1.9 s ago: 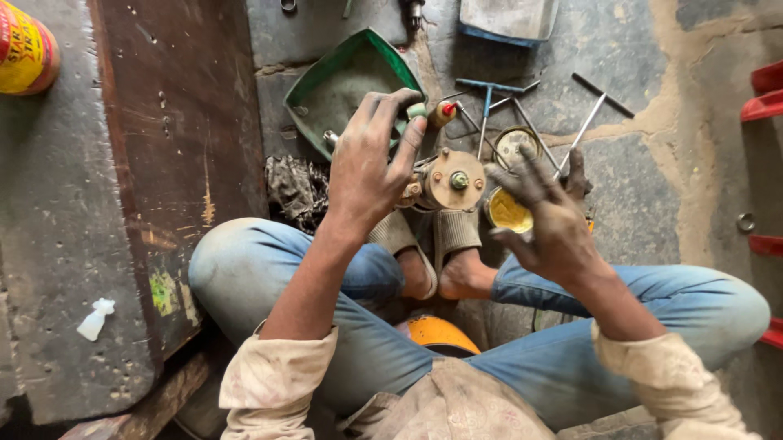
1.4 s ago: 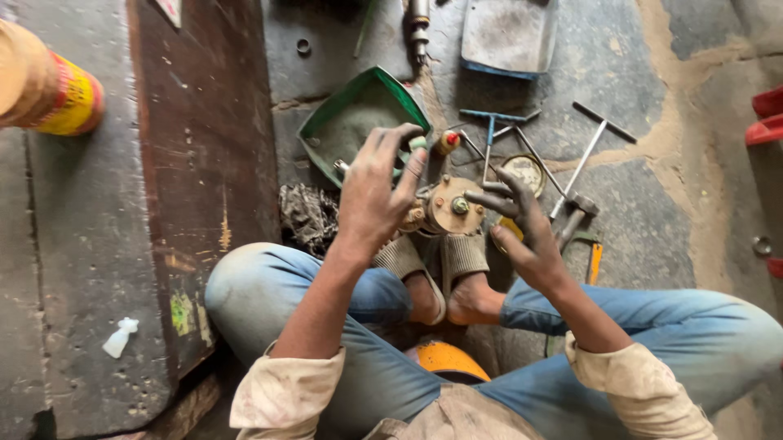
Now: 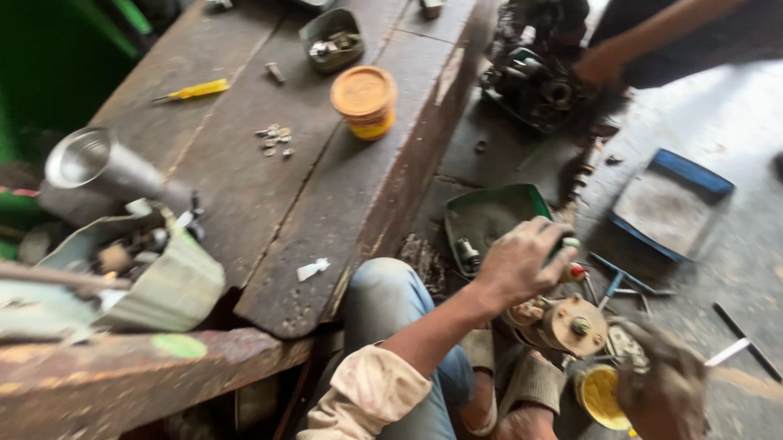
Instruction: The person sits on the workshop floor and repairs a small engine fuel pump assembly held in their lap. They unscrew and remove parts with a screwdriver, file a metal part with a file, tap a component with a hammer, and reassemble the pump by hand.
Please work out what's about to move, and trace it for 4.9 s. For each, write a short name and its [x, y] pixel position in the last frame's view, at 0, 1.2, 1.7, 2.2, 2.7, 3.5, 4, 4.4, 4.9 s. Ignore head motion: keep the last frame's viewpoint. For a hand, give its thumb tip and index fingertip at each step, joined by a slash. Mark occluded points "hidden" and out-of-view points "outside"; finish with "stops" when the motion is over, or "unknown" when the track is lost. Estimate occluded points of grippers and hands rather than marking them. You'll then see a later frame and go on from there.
small green cap: [570, 243] [572, 244] [566, 232] [506, 180] [518, 182] [516, 179] [526, 191] [533, 194] [548, 215]
dirty patterned rag: [422, 260] [422, 260] [422, 260] [422, 260] [422, 260] [444, 288] [461, 311] [462, 312] [477, 314]
left hand: [574, 250]/[568, 228] [577, 254]/[570, 230] [570, 244]/[563, 217] [509, 188]/[503, 173] [519, 188]/[515, 175] [518, 182]/[515, 170] [528, 192]/[524, 180] [537, 198]/[531, 185] [552, 223]/[547, 204]
right hand: [630, 360]/[633, 323] [549, 389]/[610, 373] [557, 400]/[606, 378] [521, 368]/[541, 359] [430, 292]/[436, 277] [444, 305]/[448, 278] [455, 315]/[454, 290] [442, 320]/[445, 301] [448, 336]/[463, 305]

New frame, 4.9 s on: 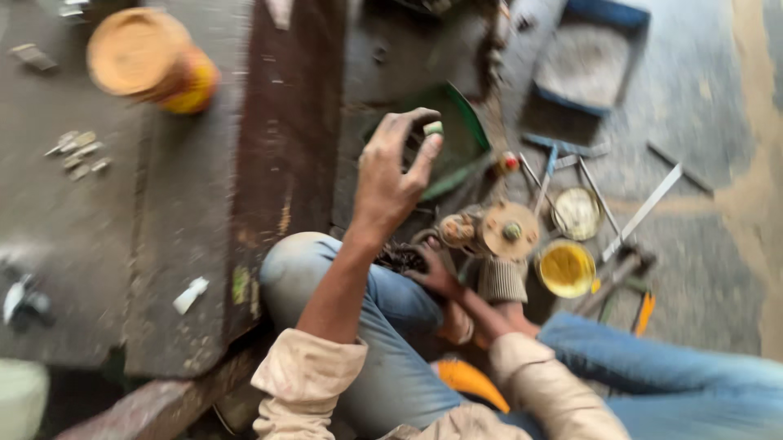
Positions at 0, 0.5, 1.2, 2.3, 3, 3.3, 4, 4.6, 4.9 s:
small green cap: [433, 128] [479, 192] [493, 218] [498, 206] [497, 206] [491, 202] [494, 208] stops
oil bottle with red nozzle: [504, 164] [504, 164] [562, 187] [556, 266] [530, 285] [531, 292] [587, 224] [598, 211] [596, 209]
dirty patterned rag: [401, 257] [424, 259] stops
left hand: [438, 137]/[430, 114] [483, 197]/[483, 177] [493, 229]/[498, 207] [493, 216]/[488, 192] [491, 216]/[487, 190] [488, 212]/[485, 187] [484, 218]/[494, 191] [486, 222]/[497, 197] [487, 225]/[500, 199]
right hand: [402, 270]/[406, 236] [500, 178]/[526, 148] [562, 186]/[570, 168] [551, 303]/[545, 237] [520, 315]/[528, 270] [530, 319]/[534, 258] [575, 234]/[570, 213] [580, 222]/[572, 205] [574, 217]/[564, 206]

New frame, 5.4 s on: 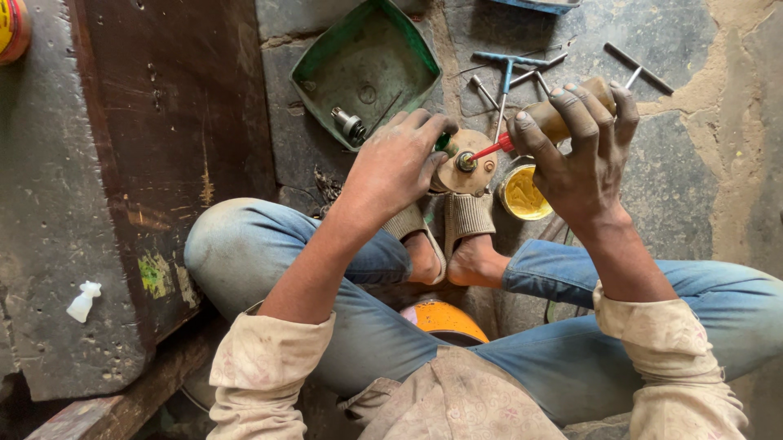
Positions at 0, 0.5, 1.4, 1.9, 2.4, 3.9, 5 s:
small green cap: [447, 144] [462, 159] [469, 154] [438, 123] [318, 94] [465, 211] [471, 164]
oil bottle with red nozzle: [557, 120] [554, 124] [528, 116] [507, 117] [460, 99] stops
left hand: [441, 158]/[447, 125] [444, 163]/[453, 134] [467, 168]/[474, 134] [425, 118]/[444, 114] [308, 106]/[315, 96] [464, 227]/[461, 204] [493, 204]/[425, 141]
right hand: [531, 136]/[523, 121] [537, 138]/[524, 124] [516, 135]/[533, 99] [493, 132]/[511, 96] [480, 119]/[498, 94] [471, 222]/[467, 201] [483, 153]/[484, 126]

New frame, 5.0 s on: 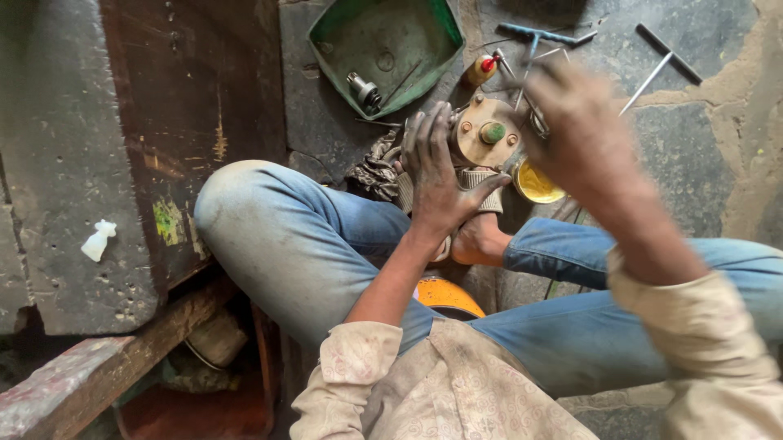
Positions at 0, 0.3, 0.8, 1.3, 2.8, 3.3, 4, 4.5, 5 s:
metal pump assembly: [480, 137] [460, 138] [479, 136] stops
hammer: [601, 173] [601, 173] [601, 173] hidden [549, 131] [536, 136] [541, 149] [534, 149] [548, 138]
left hand: [510, 177]/[446, 106] [491, 174]/[445, 113] [492, 175]/[445, 115] [497, 155]/[476, 117] [501, 144]/[481, 124] [500, 145]/[482, 126] [500, 145]/[480, 128] [499, 145]/[480, 130] [491, 146]/[469, 120]
right hand: [508, 120]/[512, 90] [444, 60]/[455, 52] [573, 23]/[583, 1] [585, 86]/[583, 83] [548, 171]/[568, 159] [539, 169]/[565, 163] [537, 183]/[565, 175] [538, 183]/[560, 175] [543, 177]/[566, 171]

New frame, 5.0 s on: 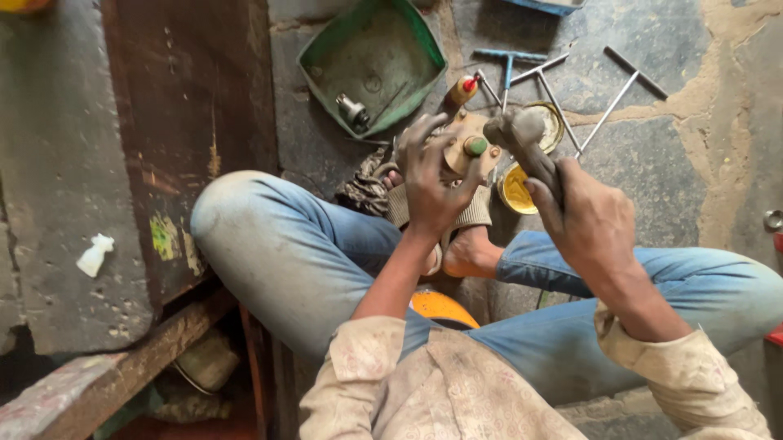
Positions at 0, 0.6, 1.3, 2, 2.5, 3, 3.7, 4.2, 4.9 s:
metal pump assembly: [464, 149] [460, 149] [464, 144] [459, 141] [460, 145] [459, 147] [456, 144] [448, 142] [437, 164]
hammer: [529, 147] [626, 112] [612, 157] [598, 172] stops
long T-wrench with dark handle: [609, 112] [609, 112] [609, 112] [615, 165] hidden [376, 327] [457, 161] [495, 248] [447, 211]
left hand: [476, 157]/[454, 133] [433, 153]/[423, 151] [432, 158]/[426, 138] [458, 168]/[423, 128] [442, 160]/[428, 148] [444, 167]/[427, 151] [455, 166]/[422, 138] stops
right hand: [527, 184]/[547, 177] [611, 126]/[632, 137] [581, 125]/[602, 122] unknown

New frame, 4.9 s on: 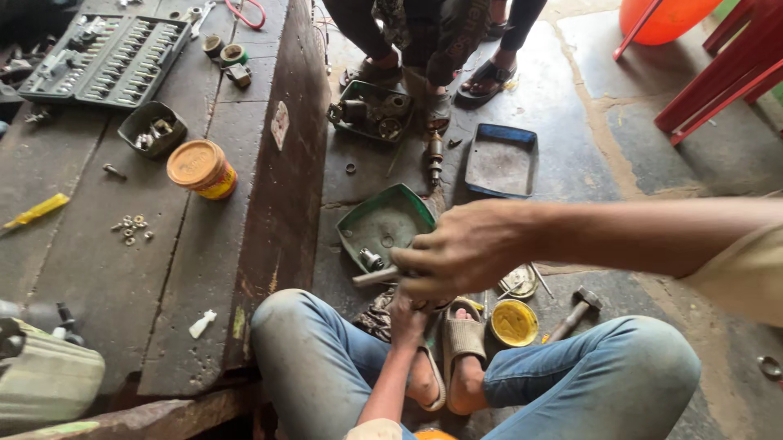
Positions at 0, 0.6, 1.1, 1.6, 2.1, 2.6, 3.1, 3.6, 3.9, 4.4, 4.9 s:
small green cap: hidden hidden hidden [436, 279] [456, 282] hidden hidden hidden hidden hidden hidden
metal pump assembly: [428, 297] [435, 286] [441, 277] [424, 288] [434, 289] [455, 247] [444, 258] [444, 255] [449, 258] [460, 266] [458, 263]
long T-wrench with dark handle: [394, 276] [395, 256] [445, 229] [753, 399] outside outside outside outside hidden hidden hidden
steel T-handle socket wrench: [490, 265] [490, 265] [490, 265] [490, 265] [490, 265] [490, 265] [487, 256] [528, 233] [554, 214] [499, 235] [497, 232]
left hand: [442, 295]/[416, 275] [437, 299]/[424, 277] [439, 294]/[421, 269] [400, 281]/[413, 291] [409, 285]/[420, 282] [457, 271]/[443, 249] [441, 288]/[436, 260] [445, 267]/[419, 256] [447, 268]/[426, 251] [460, 281]/[442, 252] [458, 280]/[439, 251]
right hand: [429, 293]/[404, 271] [466, 295]/[471, 280] [478, 234]/[467, 230] outside [623, 421]/[634, 410] [594, 239]/[587, 229] [501, 275]/[502, 273] [512, 240]/[539, 230] [628, 188]/[610, 189] [571, 189]/[535, 185] [565, 190]/[542, 201]

